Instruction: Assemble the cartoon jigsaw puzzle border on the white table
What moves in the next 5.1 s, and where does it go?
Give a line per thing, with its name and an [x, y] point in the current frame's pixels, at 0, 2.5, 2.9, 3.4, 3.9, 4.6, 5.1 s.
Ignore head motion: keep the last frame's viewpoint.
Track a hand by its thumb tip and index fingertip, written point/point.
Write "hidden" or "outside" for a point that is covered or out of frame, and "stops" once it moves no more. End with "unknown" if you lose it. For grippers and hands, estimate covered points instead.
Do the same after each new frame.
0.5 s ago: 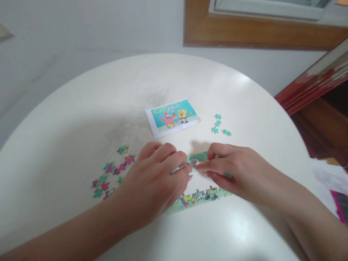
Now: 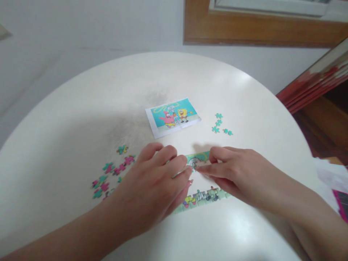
left hand: [190, 180]/[189, 177] [113, 172]/[118, 177] [106, 167]/[114, 167] [102, 174]/[114, 171] [108, 177]/[117, 176] [116, 170]/[126, 169] unknown
right hand: [212, 174]/[199, 174] [227, 138]/[222, 134] [221, 145]/[218, 142] [223, 143]/[221, 139] [223, 142]/[219, 139] [150, 182]/[141, 178] [151, 180]/[142, 177]

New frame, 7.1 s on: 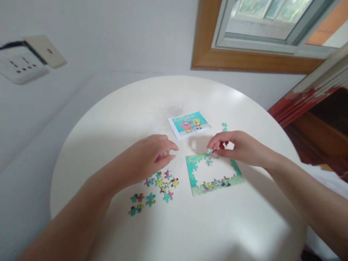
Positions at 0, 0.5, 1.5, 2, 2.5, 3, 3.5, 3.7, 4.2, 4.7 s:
teal puzzle piece with pale marking: [210, 152] [214, 159] [214, 160] [213, 161] [215, 163] stops
left hand: [171, 156]/[175, 155] [204, 179]/[210, 164] [203, 177]/[210, 164] [204, 177]/[210, 164] [204, 175]/[210, 164] [204, 173]/[210, 165] [173, 145]/[181, 144] [163, 149]/[167, 147] [162, 158]/[160, 164] unknown
right hand: [213, 153]/[208, 153] [218, 161]/[214, 159] [224, 166]/[214, 163] [225, 169]/[214, 164] [233, 157]/[221, 154] [227, 162]/[215, 160] [244, 139]/[236, 138] [241, 143]/[233, 143] [239, 144]/[231, 144] [241, 145]/[234, 144]

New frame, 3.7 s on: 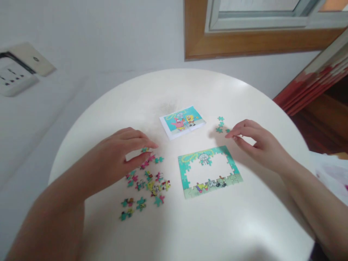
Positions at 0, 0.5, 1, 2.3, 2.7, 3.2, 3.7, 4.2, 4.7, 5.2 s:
left hand: [150, 152]/[156, 149] [150, 161]/[150, 166] unknown

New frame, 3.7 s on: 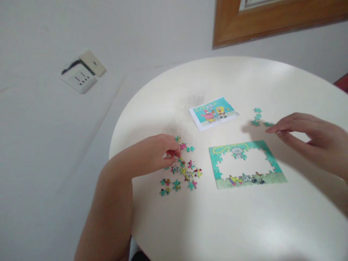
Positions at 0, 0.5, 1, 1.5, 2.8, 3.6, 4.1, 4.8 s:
left hand: [173, 159]/[177, 163] [170, 170]/[170, 170] [177, 173]/[181, 170] [181, 172]/[184, 171] [180, 167]/[183, 167] [167, 162]/[171, 159] [172, 174]/[175, 169] [173, 174]/[171, 168]

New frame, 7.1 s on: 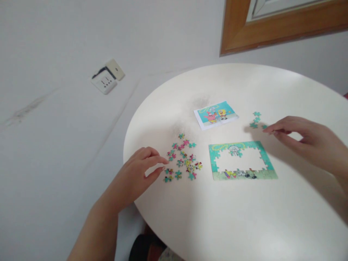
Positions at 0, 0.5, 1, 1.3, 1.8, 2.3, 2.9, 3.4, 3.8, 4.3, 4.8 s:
teal, yellow and black puzzle piece: [167, 178] [167, 178] [168, 178] [175, 175] stops
left hand: [162, 167]/[167, 164] [160, 176]/[166, 173] [166, 178]/[168, 178] [172, 175]/[175, 175] [170, 165]/[175, 160] [159, 155]/[164, 150] [167, 159]/[177, 152] [165, 162]/[181, 153] [169, 158]/[181, 151] [197, 130]/[207, 125] [185, 111]/[190, 110]
right hand: [275, 134]/[268, 134] [275, 134]/[268, 133] [276, 134]/[268, 133] [278, 132]/[268, 132] [278, 133]/[268, 132] [277, 132]/[268, 133] [280, 130]/[271, 130] [310, 114]/[295, 110] [306, 114]/[293, 112] [281, 124]/[272, 120] [278, 125]/[269, 124]

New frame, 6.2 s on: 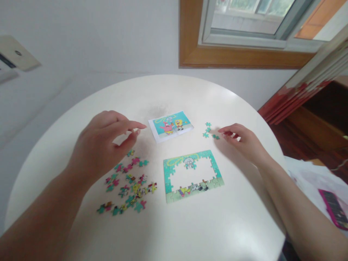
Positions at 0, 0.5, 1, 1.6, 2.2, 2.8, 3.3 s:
left hand: [134, 131]/[141, 128] [170, 207]/[179, 196] [166, 231]/[166, 223] [144, 150]/[153, 140] [135, 135]/[115, 152] stops

